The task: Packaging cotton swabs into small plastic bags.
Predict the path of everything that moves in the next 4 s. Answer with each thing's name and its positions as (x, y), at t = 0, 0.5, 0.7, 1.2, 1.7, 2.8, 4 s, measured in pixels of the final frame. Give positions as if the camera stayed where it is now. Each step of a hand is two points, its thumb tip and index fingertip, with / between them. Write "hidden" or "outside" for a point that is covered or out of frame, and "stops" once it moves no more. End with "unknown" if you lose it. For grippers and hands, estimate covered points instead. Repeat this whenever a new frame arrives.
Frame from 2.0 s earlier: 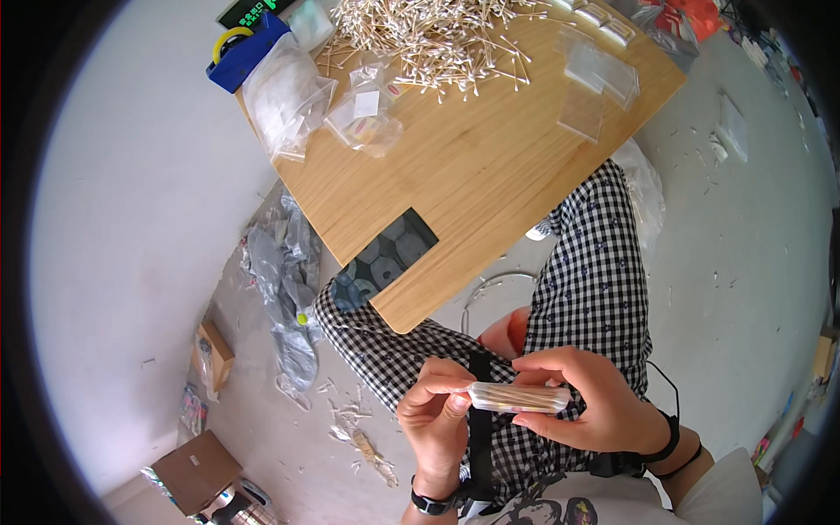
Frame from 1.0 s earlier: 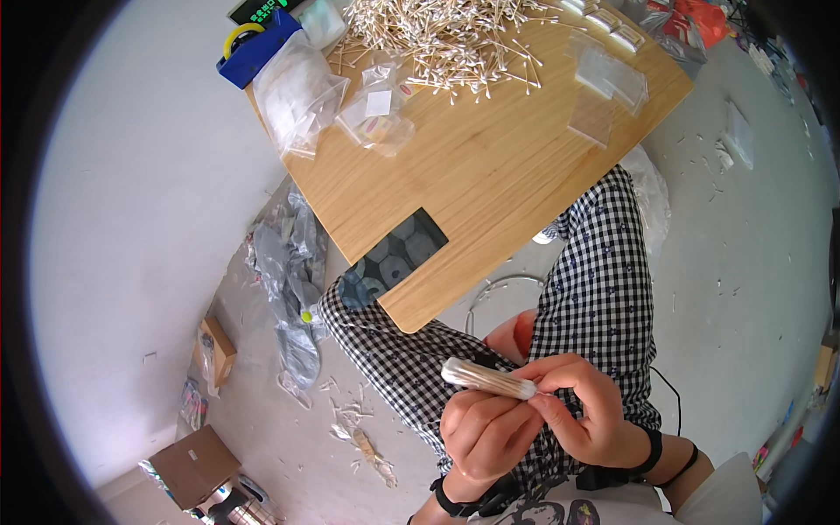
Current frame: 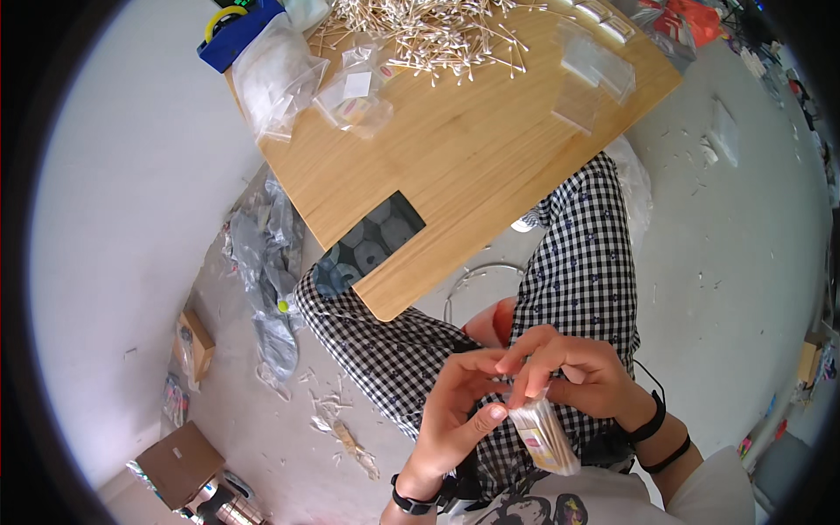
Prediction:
plastic bag of cotton swabs with yellow label: (543, 432) (512, 391) (509, 391) (512, 395) (508, 395) (466, 355) (507, 391)
left hand: (504, 404)/(502, 372) (489, 404)/(461, 381) (478, 403)/(456, 384) (468, 401)/(460, 391) (461, 396)/(455, 387) (471, 398)/(451, 400) (493, 415)/(450, 369)
right hand: (535, 395)/(535, 387) (532, 446)/(504, 354) (520, 422)/(511, 371) (522, 415)/(523, 370) (519, 419)/(521, 364) (526, 396)/(537, 366) (554, 365)/(554, 364)

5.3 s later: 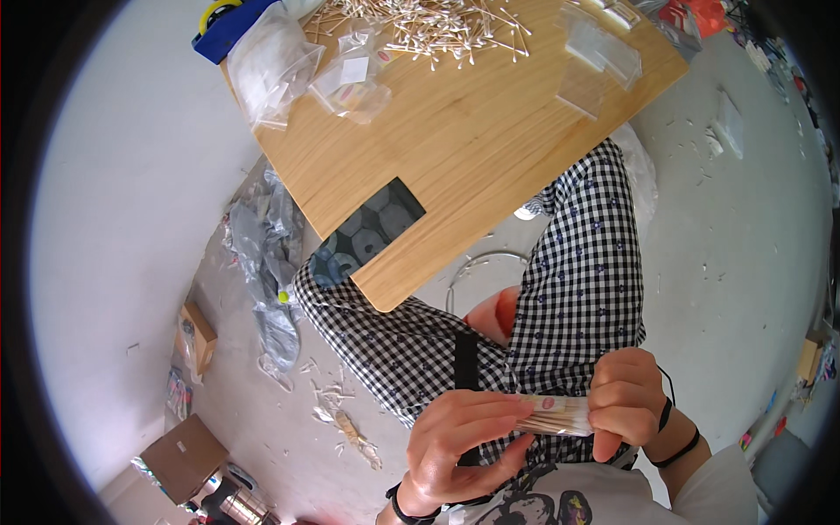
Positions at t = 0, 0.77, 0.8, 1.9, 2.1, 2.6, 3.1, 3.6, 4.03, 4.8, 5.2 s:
plastic bag of cotton swabs with yellow label: (550, 415) (552, 434) (551, 435) (552, 408) (549, 409) (552, 400) (560, 386) (561, 389) (561, 399) (562, 409) (560, 434)
left hand: (527, 432)/(508, 414) (513, 449)/(510, 429) (514, 449)/(510, 429) (502, 422)/(503, 402) (503, 426)/(504, 408) (509, 426)/(509, 406) (521, 407)/(509, 387) (519, 407)/(512, 387) (527, 412)/(515, 397) (525, 423)/(516, 407) (516, 454)/(513, 426)
right hand: (574, 466)/(592, 417) (575, 499)/(592, 458) (575, 499)/(592, 458) (588, 420)/(599, 387) (574, 410)/(589, 382) (578, 368)/(587, 368) (596, 364)/(609, 357) (584, 401)/(607, 371) (591, 424)/(607, 384) (591, 454)/(608, 405) (588, 496)/(606, 448)

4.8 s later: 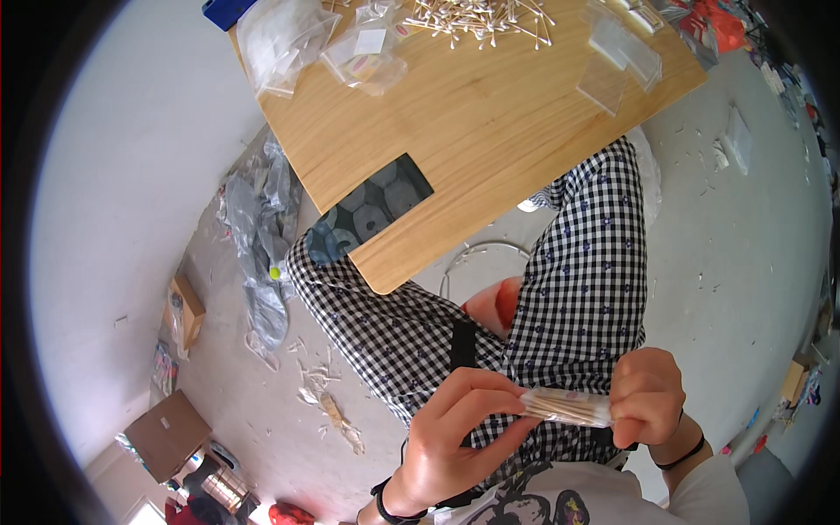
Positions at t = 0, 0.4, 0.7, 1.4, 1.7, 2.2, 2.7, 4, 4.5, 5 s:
plastic bag of cotton swabs with yellow label: (566, 408) (562, 434) (564, 438) (578, 424) (577, 425) (574, 424) (569, 409) (509, 375) (520, 381) (529, 380)
left hand: (526, 420)/(519, 404) (514, 452)/(514, 423) (520, 463)/(523, 435) (531, 449)/(530, 425) (533, 433)/(524, 426) (529, 435)/(518, 407) (523, 417)/(523, 387) (506, 417)/(515, 407) (476, 393)/(457, 350) (477, 393)/(467, 383)
right hand: (592, 456)/(612, 407) (587, 499)/(608, 451) (589, 499)/(611, 449) (594, 483)/(626, 438) (589, 500)/(618, 457) (590, 501)/(616, 456) (599, 457)/(616, 405) (557, 417)/(540, 342) (538, 397)/(526, 342) (540, 399)/(550, 333)

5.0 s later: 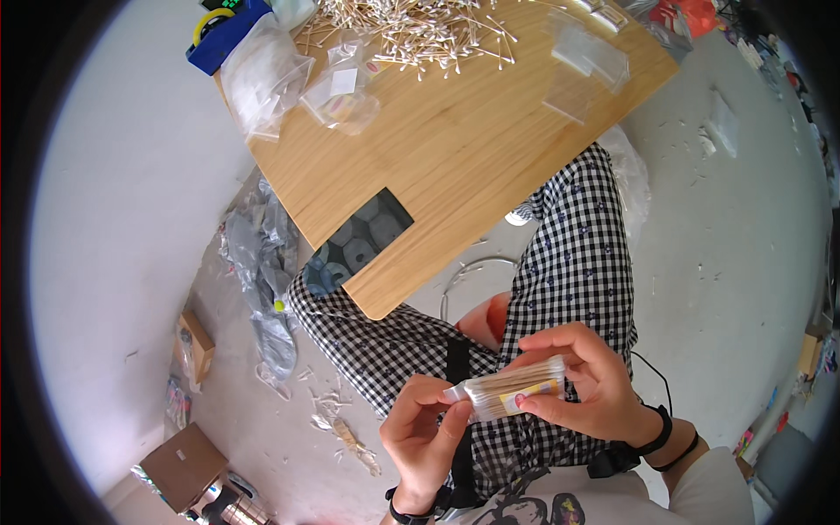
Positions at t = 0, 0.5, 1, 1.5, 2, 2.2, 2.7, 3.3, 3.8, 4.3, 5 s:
plastic bag of cotton swabs with yellow label: (512, 390) (497, 357) (524, 366) (522, 369) (528, 367) (529, 369) (526, 365) (522, 365) (522, 367) (535, 360) (524, 368)
left hand: (465, 404)/(455, 396) (507, 409)/(493, 401) (487, 407)/(457, 379) (510, 409)/(476, 397) (500, 401)/(479, 400) (503, 402)/(485, 398) (500, 405)/(491, 400) (498, 408)/(503, 395) (501, 404)/(498, 395) (502, 409)/(481, 395) (509, 409)/(501, 394)
right hand: (524, 406)/(527, 345) (526, 399)/(521, 357) (574, 336)/(551, 322) (577, 316)/(559, 318) (587, 326)/(575, 320) (592, 330)/(579, 323) (587, 323)/(572, 318) (573, 318)/(559, 319) (573, 321)/(560, 325) (592, 311)/(578, 312) (581, 323)/(570, 318)

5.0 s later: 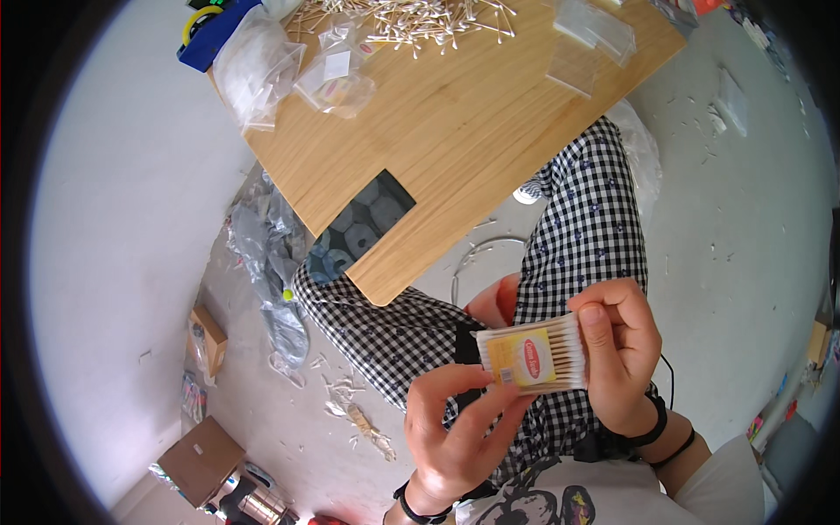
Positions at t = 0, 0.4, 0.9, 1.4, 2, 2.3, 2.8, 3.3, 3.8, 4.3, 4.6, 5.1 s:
left hand: (517, 398)/(507, 384) (524, 399)/(521, 388) (526, 400)/(488, 373) (522, 396)/(483, 346) (499, 389)/(462, 338) (501, 392)/(463, 362) (523, 397)/(479, 384) (517, 398)/(476, 384) (501, 394)/(467, 376) (516, 407)/(473, 391) (519, 404)/(481, 390) (497, 387)/(484, 370)

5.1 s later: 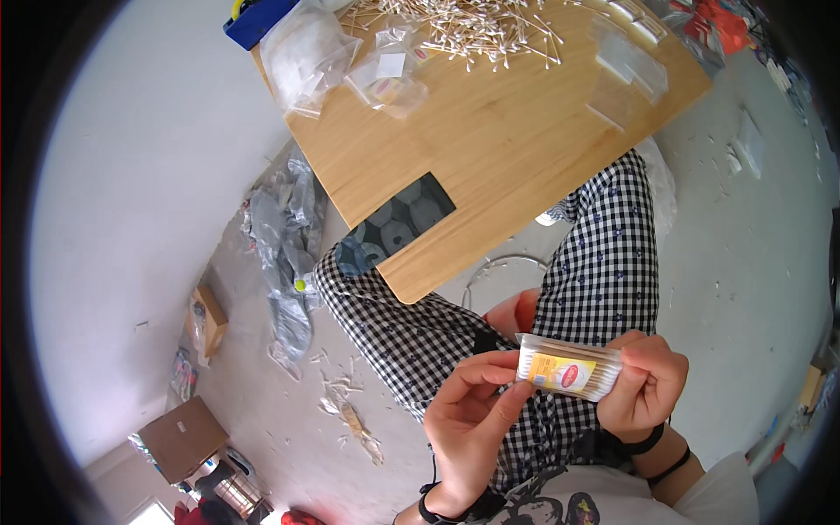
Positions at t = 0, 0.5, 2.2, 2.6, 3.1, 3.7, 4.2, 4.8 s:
plastic bag of cotton swabs with yellow label: (568, 367) (565, 357) (578, 360) (572, 373) (556, 381) (557, 373) (563, 363) (509, 296)
left hand: (522, 389)/(511, 372) (521, 381)/(514, 372) (544, 411)/(531, 396) (572, 415)/(532, 379) (581, 410)/(523, 334) (581, 413)/(521, 338) (561, 395)/(538, 360) (497, 321)/(480, 292)
right hand: (618, 366)/(626, 350) (623, 335)/(619, 321) (628, 320)/(619, 311) (605, 316)/(591, 318) (553, 325)/(541, 330) (565, 319)/(553, 322) (615, 322)/(604, 318) (563, 289)/(553, 269)

